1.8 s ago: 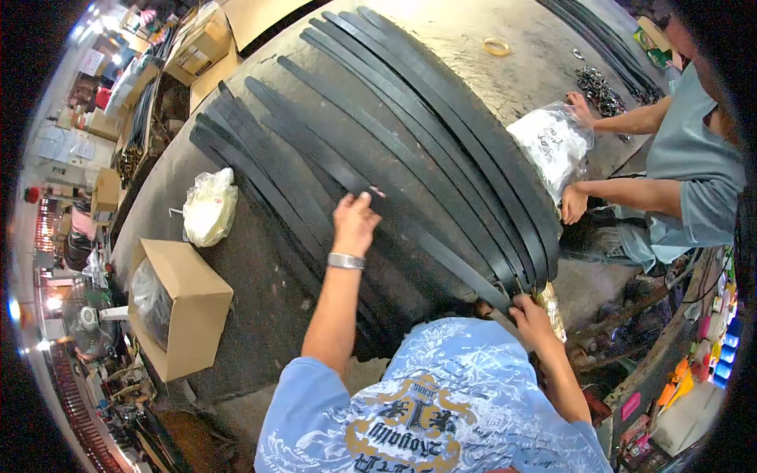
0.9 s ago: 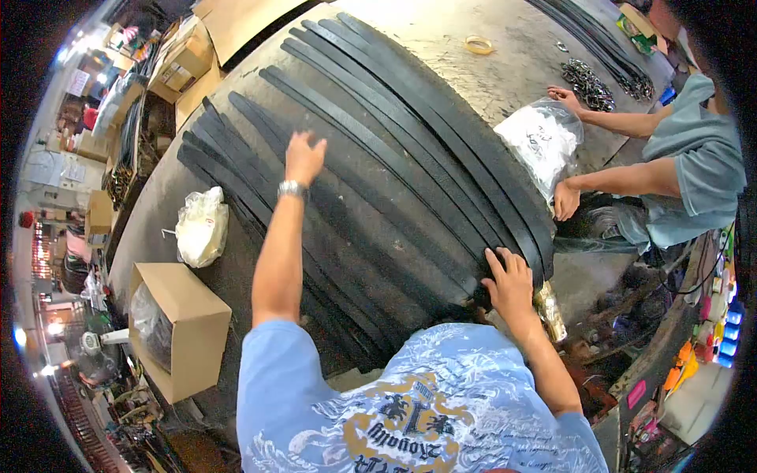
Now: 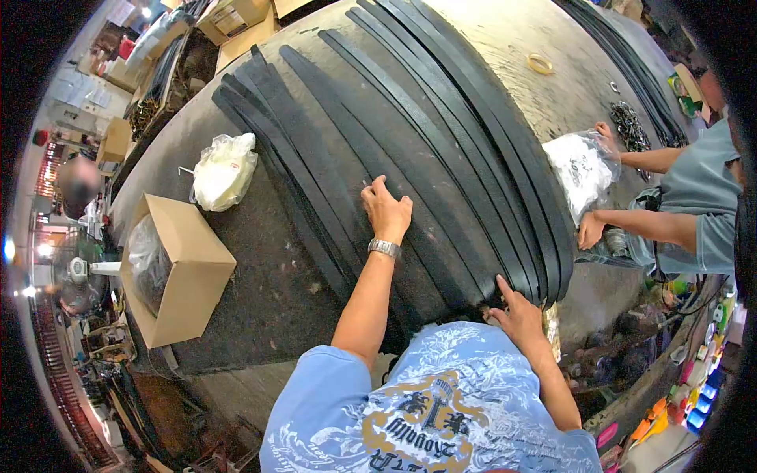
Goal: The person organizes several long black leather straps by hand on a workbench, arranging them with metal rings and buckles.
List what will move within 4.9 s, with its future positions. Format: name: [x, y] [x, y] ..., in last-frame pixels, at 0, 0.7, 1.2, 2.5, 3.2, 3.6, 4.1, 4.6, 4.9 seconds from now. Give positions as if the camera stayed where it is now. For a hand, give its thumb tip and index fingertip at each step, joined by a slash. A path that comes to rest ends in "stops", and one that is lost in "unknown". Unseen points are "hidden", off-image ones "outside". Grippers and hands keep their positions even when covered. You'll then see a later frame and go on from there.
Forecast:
long black leather strap: [426, 130] [426, 130] [426, 130] [426, 130] [426, 130] [469, 199] [469, 205] [478, 223] [472, 199]
long black leather strap: [450, 109] [450, 109] [450, 109] [450, 109] [450, 109] [450, 109] [450, 109] [495, 199] [498, 204]
long black leather strap: [384, 160] [384, 160] [384, 160] [405, 209] [434, 218] stops
left hand: [404, 198]/[381, 176] [390, 285]/[361, 266] [444, 318]/[431, 300] [471, 335]/[468, 335] [480, 352]/[473, 345] [529, 310]/[523, 307] [522, 313]/[511, 312] [523, 316]/[519, 310] [517, 321]/[509, 324]
right hand: [494, 314]/[503, 278] [486, 324]/[494, 310] [477, 340]/[485, 319] [489, 319]/[492, 308] [526, 323]/[533, 308] [533, 328]/[537, 312] [535, 311]/[543, 294] [543, 315]/[538, 315] [549, 318]/[545, 318]

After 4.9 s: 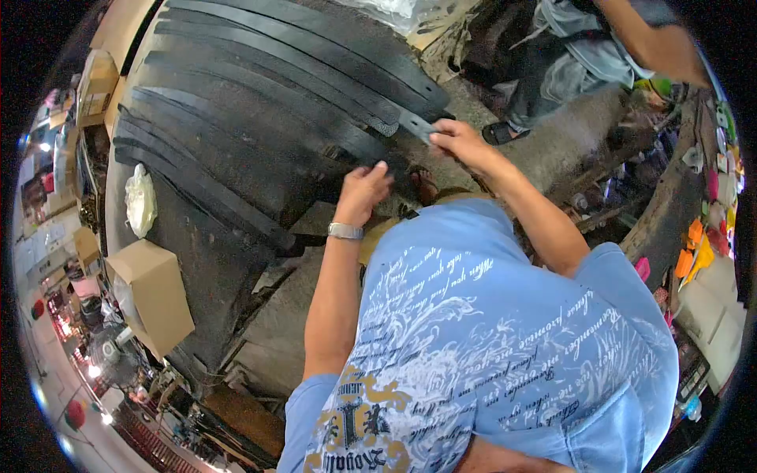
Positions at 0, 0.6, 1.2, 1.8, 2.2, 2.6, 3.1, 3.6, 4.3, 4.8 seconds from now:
long black leather strap: [302, 69] [355, 96] [328, 75] [384, 111] [404, 127] [431, 156] [383, 58] [290, 6] [271, 9] [324, 6]
left hand: [381, 163]/[384, 172] [428, 141]/[432, 141] [412, 149]/[416, 147] [420, 136]/[413, 137] [421, 140]/[425, 134] [431, 151]/[432, 152] [369, 77]/[358, 18] unknown
right hand: [429, 141]/[429, 144] [506, 223]/[507, 220] [454, 190]/[460, 173] [506, 244]/[509, 238] [529, 270]/[537, 262] [585, 324]/[591, 313] [568, 285]/[572, 273] [403, 79]/[402, 67] [383, 63]/[376, 37] [407, 87]/[400, 56]

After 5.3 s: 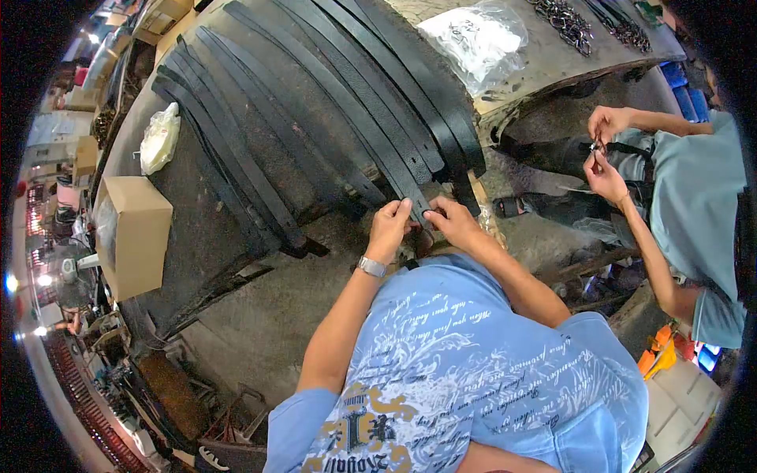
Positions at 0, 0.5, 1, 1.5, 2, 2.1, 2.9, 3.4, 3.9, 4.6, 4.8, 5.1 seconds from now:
long black leather strap: [343, 101] [333, 77] [341, 73] [331, 60] [311, 65] [311, 65] hidden hidden hidden hidden hidden hidden
left hand: [411, 203]/[415, 211] [415, 199]/[420, 208] [386, 136]/[358, 128] [343, 96]/[324, 85] [342, 186]/[332, 165] [352, 259]/[347, 243] [321, 347]/[332, 337] [298, 375]/[302, 367] [262, 382]/[271, 379] [234, 396]/[239, 392] [229, 390]/[234, 388] [205, 392]/[209, 391]
right hand: [425, 215]/[431, 209] [426, 204]/[431, 197] [422, 203]/[423, 188] [411, 186]/[411, 170] [427, 227]/[437, 203] [430, 250]/[433, 230] [342, 284]/[341, 280] [327, 284]/[325, 282] [251, 291]/[252, 286] [230, 326]/[230, 322] [220, 339]/[221, 335] [183, 355]/[184, 352]

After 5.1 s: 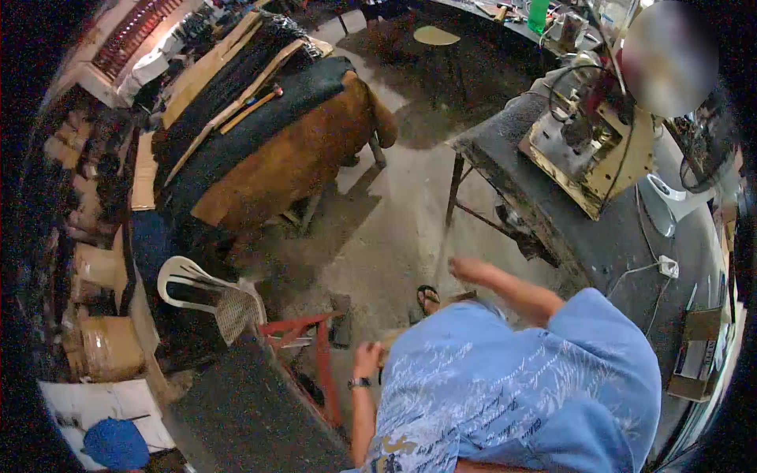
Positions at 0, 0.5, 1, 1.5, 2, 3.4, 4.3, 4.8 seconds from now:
left hand: [376, 341]/[372, 339] [318, 200]/[315, 200] [377, 70]/[380, 70] [377, 56]/[375, 59] [378, 29]/[377, 32] [312, 5]/[312, 7] [298, 1]/[300, 3] outside
right hand: [451, 270]/[452, 267] [363, 137]/[365, 137] [417, 92]/[421, 97] [437, 28]/[439, 30] [421, 37]/[424, 41] [373, 38]/[374, 40] [337, 14]/[341, 17] [338, 3]/[340, 5]

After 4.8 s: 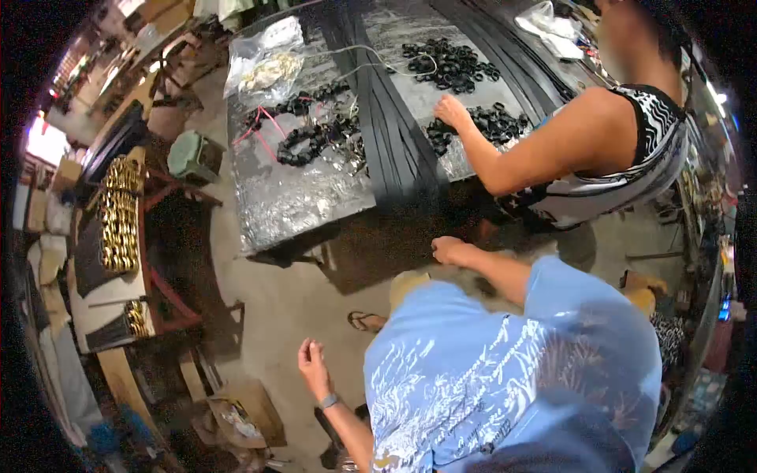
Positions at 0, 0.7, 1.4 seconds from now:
left hand: [312, 349]/[309, 344] [279, 220]/[251, 211] [287, 222]/[252, 211]
right hand: [435, 256]/[435, 252] [426, 172]/[442, 161] [423, 175]/[439, 158]

